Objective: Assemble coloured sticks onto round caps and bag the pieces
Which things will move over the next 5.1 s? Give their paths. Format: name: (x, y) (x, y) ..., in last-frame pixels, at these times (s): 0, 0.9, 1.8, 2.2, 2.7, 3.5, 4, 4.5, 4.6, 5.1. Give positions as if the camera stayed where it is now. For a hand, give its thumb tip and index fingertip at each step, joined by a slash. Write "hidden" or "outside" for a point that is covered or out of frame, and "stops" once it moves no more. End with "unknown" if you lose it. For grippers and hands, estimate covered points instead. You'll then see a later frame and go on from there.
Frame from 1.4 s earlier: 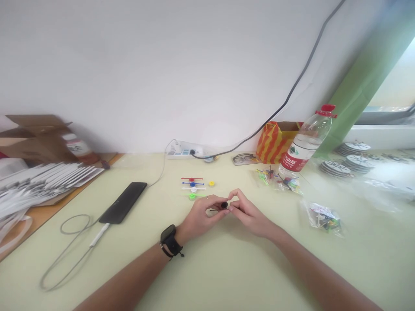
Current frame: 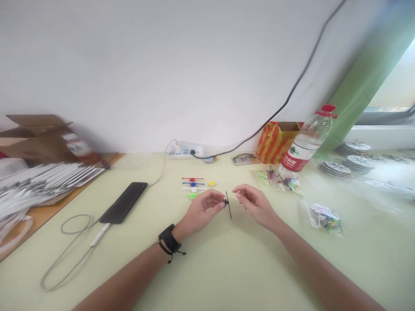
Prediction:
right hand: (237, 194)/(234, 193) (230, 204)/(233, 201) (236, 202)/(248, 220) (229, 208)/(232, 203) (235, 203)/(234, 212) (232, 204)/(234, 185) (232, 202)/(235, 204) (231, 206)/(232, 183) (232, 203)/(233, 188) (231, 203)/(232, 198)

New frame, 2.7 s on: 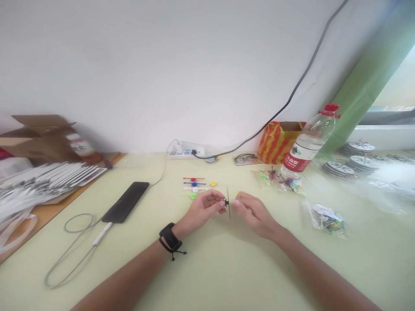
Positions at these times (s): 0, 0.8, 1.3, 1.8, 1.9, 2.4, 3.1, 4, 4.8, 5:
black arrow stick: (229, 203) (229, 202) (228, 201) (228, 202) (227, 200) (228, 201) (228, 202) (221, 190) (214, 198) (216, 207)
black round cap: (226, 203) (226, 202) (226, 201) (226, 201) (225, 200) (225, 201) (226, 202) (219, 191) (214, 198) hidden
left hand: (226, 203)/(226, 200) (226, 202)/(225, 200) (226, 202)/(226, 200) (225, 201)/(224, 199) (224, 200)/(224, 199) (225, 201)/(225, 199) (226, 202)/(225, 200) (217, 195)/(216, 189) (217, 196)/(222, 194) (218, 210)/(228, 212)
right hand: (236, 204)/(235, 212) (234, 204)/(236, 185) (233, 202)/(237, 204) (233, 206)/(233, 183) (233, 203)/(235, 188) (233, 203)/(233, 198) (239, 198)/(254, 219) (253, 202)/(249, 203) (250, 202)/(247, 205) (248, 203)/(245, 205)

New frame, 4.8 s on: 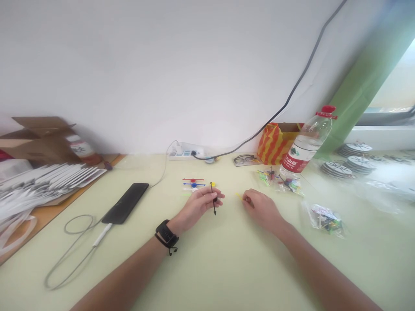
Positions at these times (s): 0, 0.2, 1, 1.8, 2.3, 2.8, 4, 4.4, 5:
black arrow stick: (213, 199) (216, 208) (199, 203) (192, 208) (192, 209) (188, 208) stops
black round cap: (214, 199) hidden hidden hidden (194, 209) (189, 209) stops
yellow arrow stick: (240, 196) (238, 198) (240, 199) (237, 197) (232, 195) (221, 190) (228, 194) (232, 205) (221, 211)
yellow round cap: (213, 184) (213, 184) (213, 184) (213, 184) (213, 184) (213, 184) (218, 193) (222, 208) (225, 208)
left hand: (216, 196)/(222, 194) (217, 210)/(227, 213) (221, 213)/(230, 213) (213, 215)/(224, 205) (207, 218)/(227, 207) (206, 215)/(226, 207) (216, 218)/(215, 220) (223, 212)/(225, 208) (228, 214)/(233, 210)
right hand: (250, 203)/(247, 205) (247, 204)/(244, 206) (239, 201)/(236, 203) (239, 198)/(234, 199) (243, 197)/(237, 199) (232, 207)/(223, 191) (237, 200)/(230, 200) (244, 200)/(242, 207) (236, 211)/(230, 215)

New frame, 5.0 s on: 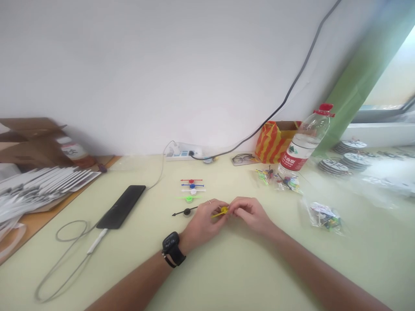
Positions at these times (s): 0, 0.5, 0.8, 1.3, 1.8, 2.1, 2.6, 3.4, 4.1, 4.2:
yellow arrow stick: (221, 213) (222, 210) (224, 212) (230, 211) (226, 209) (228, 208) (227, 210) (227, 209) (225, 203) (226, 205)
yellow round cap: (224, 210) (224, 209) (225, 212) (228, 206) (224, 202) (225, 203) (225, 204) (226, 204) (224, 201) (224, 201)
left hand: (228, 215)/(233, 211) (226, 213)/(232, 208) (225, 217)/(231, 215) (230, 209)/(228, 206) (225, 206)/(225, 202) (225, 205)/(225, 202) (225, 206)/(226, 203) (226, 207)/(226, 204) (225, 205)/(224, 201) (225, 205)/(224, 202)
right hand: (235, 212)/(230, 217) (235, 211)/(231, 213) (231, 212)/(229, 206) (234, 200)/(233, 193) (233, 209)/(232, 183) (236, 205)/(249, 218) (231, 209)/(229, 194) (231, 209)/(233, 204) (234, 201)/(243, 219) (235, 201)/(244, 215)

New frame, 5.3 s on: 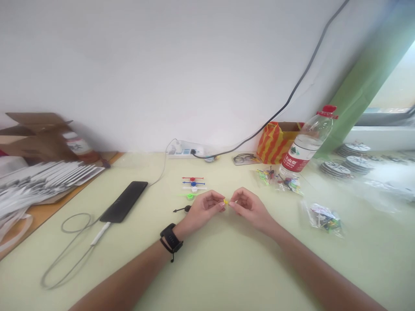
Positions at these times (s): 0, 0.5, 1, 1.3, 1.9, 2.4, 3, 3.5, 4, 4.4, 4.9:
yellow arrow stick: (228, 203) (229, 215) (227, 206) (227, 207) (222, 211) (206, 209) (186, 206) stops
yellow round cap: (226, 201) (227, 208) (225, 207) (223, 209) (218, 213) (204, 211) (188, 209) stops
left hand: (226, 205)/(226, 202) (229, 213)/(228, 212) (227, 217)/(233, 219) (222, 211)/(230, 215) (221, 213)/(220, 216) (203, 212)/(218, 213) (222, 217)/(234, 204) (226, 222)/(230, 200) (230, 231)/(234, 205) (227, 211)/(232, 212) (213, 150)/(216, 154)
right hand: (231, 203)/(234, 203) (228, 208)/(227, 212) (232, 210)/(227, 211) (229, 208)/(226, 210) (230, 206)/(229, 207) (232, 211)/(229, 214) (234, 208)/(233, 212) (235, 205)/(230, 200) (214, 163)/(212, 158) (208, 154)/(208, 149) (220, 158)/(216, 152)

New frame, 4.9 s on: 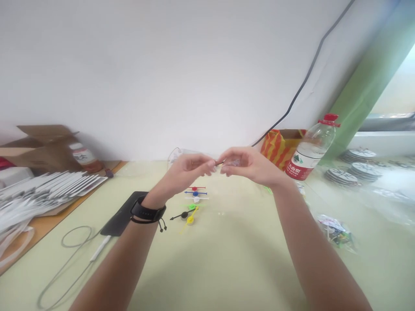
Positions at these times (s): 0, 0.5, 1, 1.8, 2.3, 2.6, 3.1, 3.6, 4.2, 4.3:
clear plastic bag: (219, 168) (205, 162) (209, 168) (208, 176) (209, 177) (209, 173) (205, 180) (205, 184) (204, 186) (206, 179)
left hand: (215, 163)/(219, 165) (190, 154)/(188, 158) (200, 173)/(200, 164) (194, 163)/(197, 164) (210, 183)/(211, 180) (205, 175)/(203, 179) (205, 178)/(203, 181) unknown
right hand: (222, 171)/(218, 164) (223, 176)/(218, 162) (225, 170)/(222, 157) (223, 169)/(224, 168) (220, 171)/(220, 169) (223, 154)/(226, 154) (216, 169)/(214, 164) (215, 169)/(212, 168) (216, 170)/(213, 169) (218, 167)/(214, 166)

